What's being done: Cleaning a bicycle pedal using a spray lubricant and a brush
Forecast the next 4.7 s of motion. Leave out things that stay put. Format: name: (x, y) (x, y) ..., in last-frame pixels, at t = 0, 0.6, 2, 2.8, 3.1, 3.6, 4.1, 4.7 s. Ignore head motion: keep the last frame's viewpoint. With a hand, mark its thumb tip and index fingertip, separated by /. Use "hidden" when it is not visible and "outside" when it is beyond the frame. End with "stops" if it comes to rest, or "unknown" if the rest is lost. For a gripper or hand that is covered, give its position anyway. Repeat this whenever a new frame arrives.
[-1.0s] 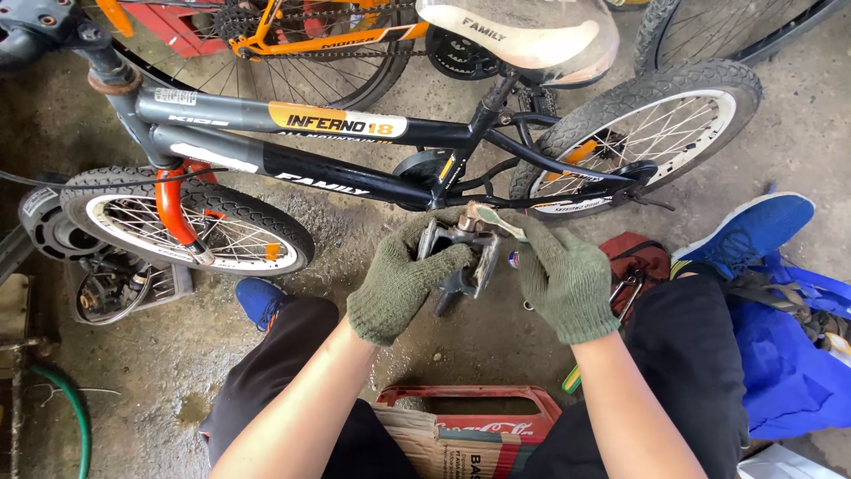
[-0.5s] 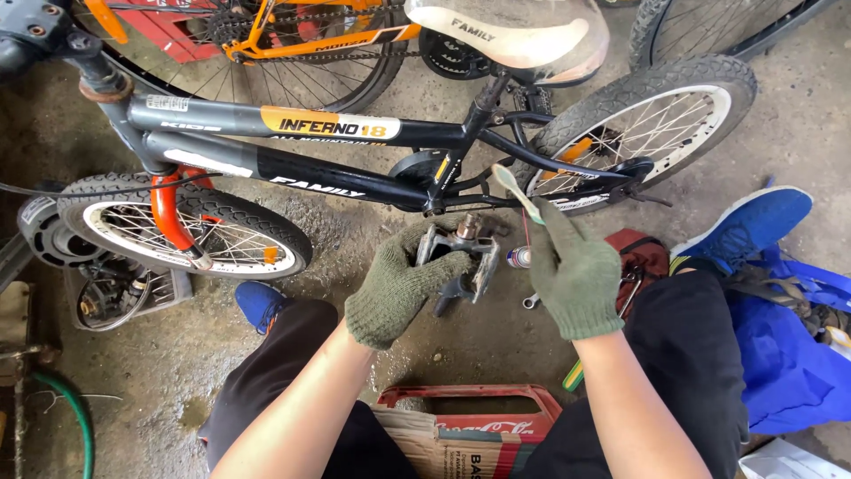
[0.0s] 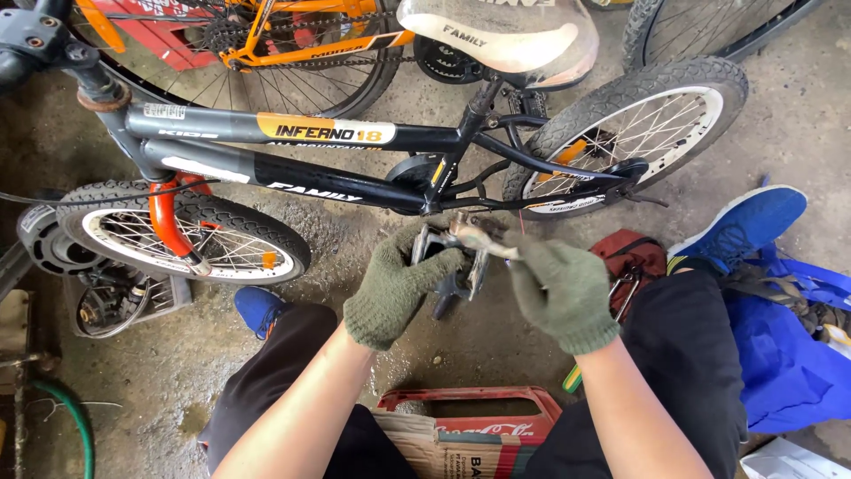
metal bicycle pedal: (451, 255) (460, 265) (451, 257) (449, 257) (446, 252) (447, 259) (447, 309) (451, 288)
old toothbrush: (496, 249) (525, 207) (499, 239) (501, 234) (491, 254) (500, 234) (527, 238) (515, 267)
left hand: (456, 251)/(464, 237) (483, 279)/(466, 237) (483, 249)/(462, 222) (466, 259)/(452, 229) (455, 260)/(457, 221) (461, 259)/(454, 232) (470, 317)/(457, 276) (467, 284)/(458, 261)
right hand: (513, 257)/(510, 240) (538, 231)/(536, 211) (525, 258)/(508, 223) (519, 251)/(512, 220) (517, 262)/(508, 241) (522, 248)/(510, 217) (544, 269)/(539, 233) (532, 294)/(531, 265)

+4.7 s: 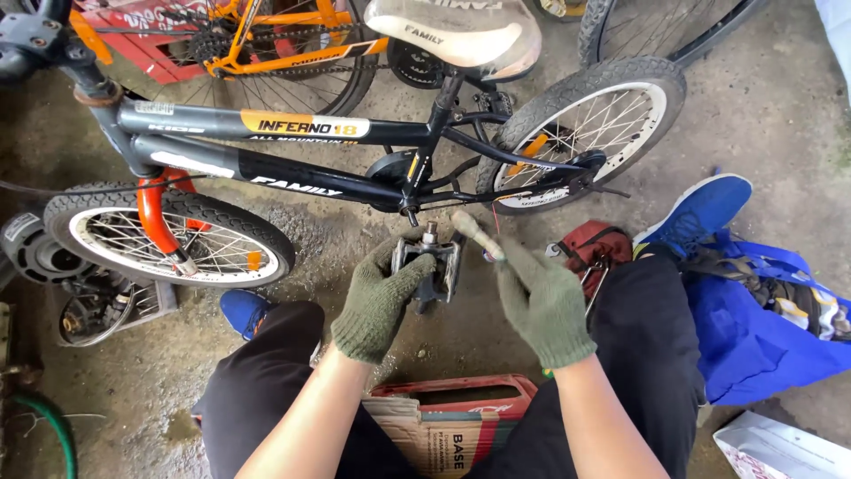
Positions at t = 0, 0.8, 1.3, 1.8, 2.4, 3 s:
metal bicycle pedal: (427, 262) (431, 265) (429, 265) (429, 269) (447, 278) (453, 274)
old toothbrush: (485, 243) (486, 250) (466, 253) (474, 243) (501, 241) (514, 233)
left hand: (440, 255)/(433, 239) (437, 261)/(443, 246) (442, 262)/(431, 240) (436, 265)/(438, 250) (468, 298)/(449, 236) (464, 292)/(465, 249)
right hand: (502, 268)/(499, 241) (500, 266)/(496, 248) (489, 271)/(483, 250) (497, 262)/(490, 245) (477, 286)/(472, 269) (481, 271)/(480, 257)

